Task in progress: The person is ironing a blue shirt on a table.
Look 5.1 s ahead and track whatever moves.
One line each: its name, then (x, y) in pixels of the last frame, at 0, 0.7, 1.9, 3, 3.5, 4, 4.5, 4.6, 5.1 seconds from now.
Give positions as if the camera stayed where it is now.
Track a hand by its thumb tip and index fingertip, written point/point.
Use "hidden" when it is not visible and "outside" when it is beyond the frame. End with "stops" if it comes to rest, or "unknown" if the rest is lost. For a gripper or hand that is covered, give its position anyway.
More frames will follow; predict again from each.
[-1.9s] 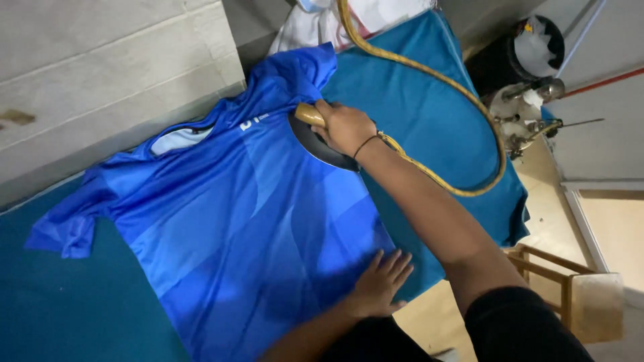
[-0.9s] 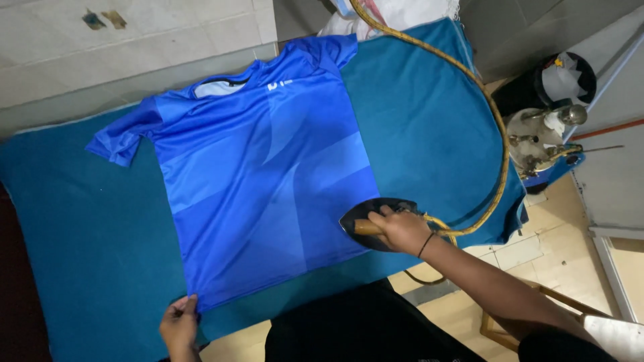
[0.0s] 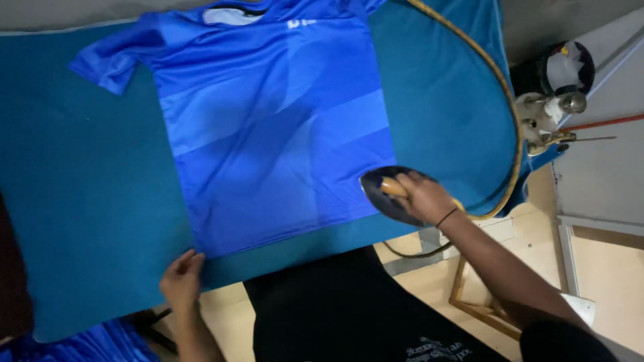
steam iron with wooden handle: (399, 195) (282, 233) (246, 245) (185, 154) (155, 106) (165, 173) (171, 200) (173, 209) (181, 256)
left hand: (199, 257)/(191, 253) (212, 258)/(205, 254) (184, 225)/(170, 221) (162, 192)/(155, 186) (197, 253)/(184, 242) (205, 250)/(202, 253) (210, 253)/(203, 250) (206, 256)/(198, 254) (37, 293)/(6, 299)
right hand: (395, 197)/(397, 184) (284, 249)/(280, 232) (250, 267)/(234, 244) (179, 144)/(178, 115) (139, 89)/(142, 72) (150, 168)/(149, 150) (162, 203)/(156, 185) (166, 213)/(157, 196) (178, 269)/(165, 250)

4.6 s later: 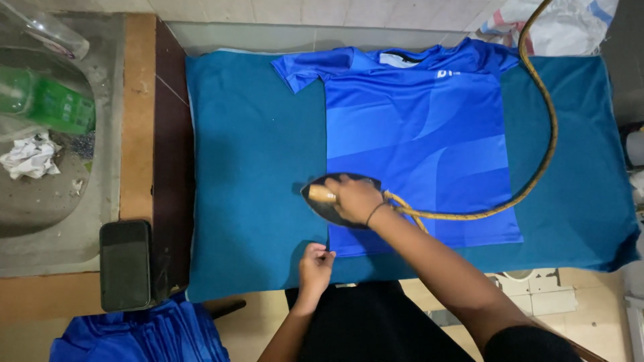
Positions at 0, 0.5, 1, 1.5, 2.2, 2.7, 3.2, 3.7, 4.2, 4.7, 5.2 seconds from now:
steam iron with wooden handle: (340, 200) (339, 244) (335, 241) (357, 240) (363, 239) (361, 236) (361, 236) (422, 171) (408, 226) (373, 240) (422, 235)
left hand: (334, 252)/(325, 249) (224, 248)/(203, 247) (158, 254)/(90, 275) (155, 251)/(94, 255) (155, 261)/(95, 239) (152, 252)/(84, 242) (138, 246)/(83, 256) (366, 285)/(362, 250) (344, 268)/(330, 239) (342, 256)/(336, 229) (339, 250)/(326, 229)
right hand: (334, 202)/(330, 187) (336, 253)/(326, 234) (336, 250)/(327, 233) (350, 247)/(345, 230) (347, 245)/(348, 226) (346, 243)/(349, 225) (349, 240)/(353, 228) (426, 155)/(440, 148) (409, 208)/(425, 204) (386, 249)/(378, 237) (439, 243)/(434, 226)

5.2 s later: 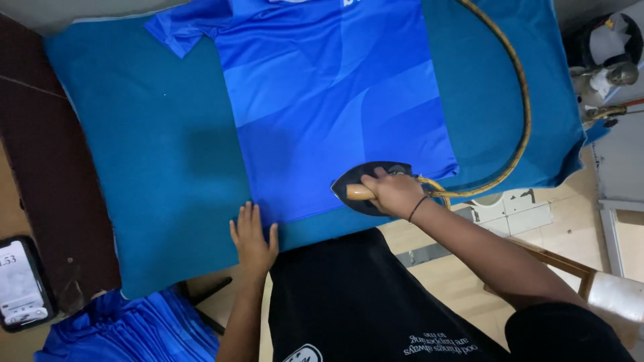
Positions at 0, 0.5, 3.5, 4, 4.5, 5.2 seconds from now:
steam iron with wooden handle: (373, 188) (429, 163) (493, 137) stops
blue T-shirt: (335, 101) (335, 101) (335, 101) (335, 101) (335, 101) (334, 127)
wooden stool: (579, 282) (579, 282) (538, 278) (496, 280) (479, 259) (479, 259)
right hand: (370, 198)/(364, 181) (436, 148)/(450, 138) (512, 280)/(506, 269) (469, 273)/(452, 271) (441, 228)/(433, 226) (456, 208)/(461, 211)

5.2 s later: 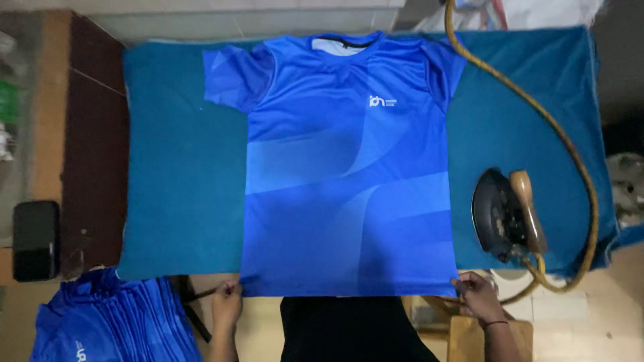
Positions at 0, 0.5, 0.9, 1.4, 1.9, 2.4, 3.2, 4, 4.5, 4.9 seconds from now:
steam iron with wooden handle: (505, 214) (500, 215) (394, 261) (423, 165) (391, 192) (377, 171) (331, 233) (276, 134) (321, 243) (355, 189)
left hand: (239, 284)/(241, 285) (247, 235)/(236, 233) (393, 182)/(404, 164) (446, 117)/(462, 107) (288, 113)/(293, 95) (278, 104)/(284, 87) (272, 102)/(277, 84) (253, 89)/(262, 76) (256, 91)/(260, 72) (288, 242)/(273, 215)
right hand: (453, 281)/(459, 285) (506, 213)/(519, 198) (397, 266)/(403, 232) (421, 160)/(428, 140) (382, 203)/(381, 180) (378, 172)/(375, 143) (323, 249)/(316, 229) (263, 138)/(259, 123) (310, 256)/(306, 241) (350, 184)/(349, 165)

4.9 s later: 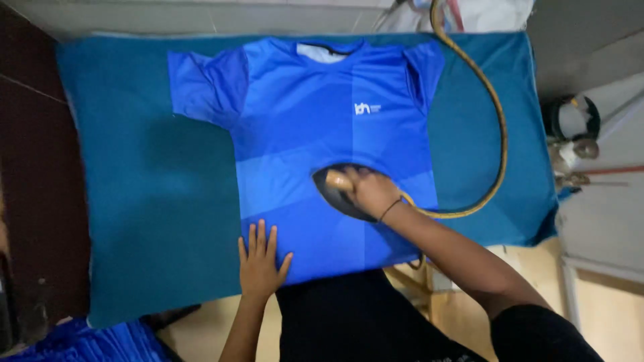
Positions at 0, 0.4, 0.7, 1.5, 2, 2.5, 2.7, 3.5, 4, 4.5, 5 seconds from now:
steam iron with wooden handle: (349, 191) (406, 153) (445, 159) (467, 155) (467, 155) (506, 171) (418, 208) (313, 156) (301, 140) (281, 136) (278, 122)
blue T-shirt: (332, 161) (332, 161) (334, 171) (339, 187) (357, 208) (357, 208) (339, 208) (329, 199) (318, 192) (313, 194) (308, 204)
left hand: (290, 254)/(272, 228) (270, 265)/(245, 244) (251, 258)/(225, 249) (247, 291)/(246, 293) (270, 262)/(264, 260) (322, 158)/(306, 137) (273, 149)/(261, 140) (270, 140)/(268, 138) (266, 137)/(266, 137) (260, 147)/(258, 144) (198, 211)/(186, 219)
right hand: (350, 188)/(347, 168) (407, 138)/(418, 129) (451, 140)/(465, 134) (447, 257)/(442, 260) (489, 168)/(514, 160) (513, 179)/(526, 176) (422, 204)/(437, 186) (307, 143)/(320, 131) (297, 125)/(307, 106) (270, 126)/(278, 108) (263, 112)/(274, 91)

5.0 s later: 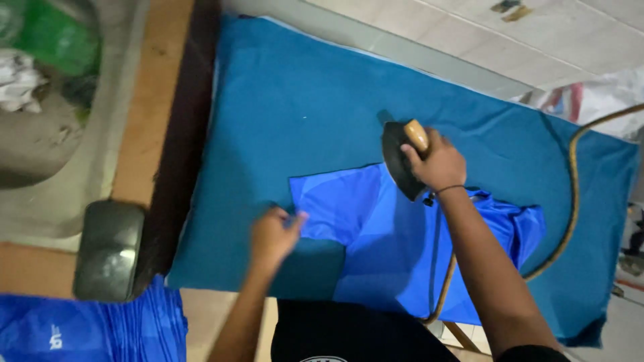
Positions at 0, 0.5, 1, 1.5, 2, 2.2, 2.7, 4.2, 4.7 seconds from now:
steam iron with wooden handle: (409, 159) (415, 168) (415, 168) (415, 168) (410, 200) (380, 245) (378, 187) (318, 236) (330, 233)
left hand: (303, 215)/(285, 216) (306, 244)/(296, 228) (303, 234)/(292, 232) (336, 208)/(314, 179) (341, 205)/(321, 175) (334, 199)/(321, 173) (325, 204)/(305, 173) (288, 263)/(269, 250) (259, 266)/(241, 254)
right hand: (404, 149)/(422, 132) (296, 185)/(299, 181) (292, 187)/(289, 177) (354, 240)/(356, 234) (419, 203)/(434, 177) (384, 239)/(398, 216) (380, 173)/(392, 161) (319, 255)/(309, 238) (330, 250)/(322, 233)

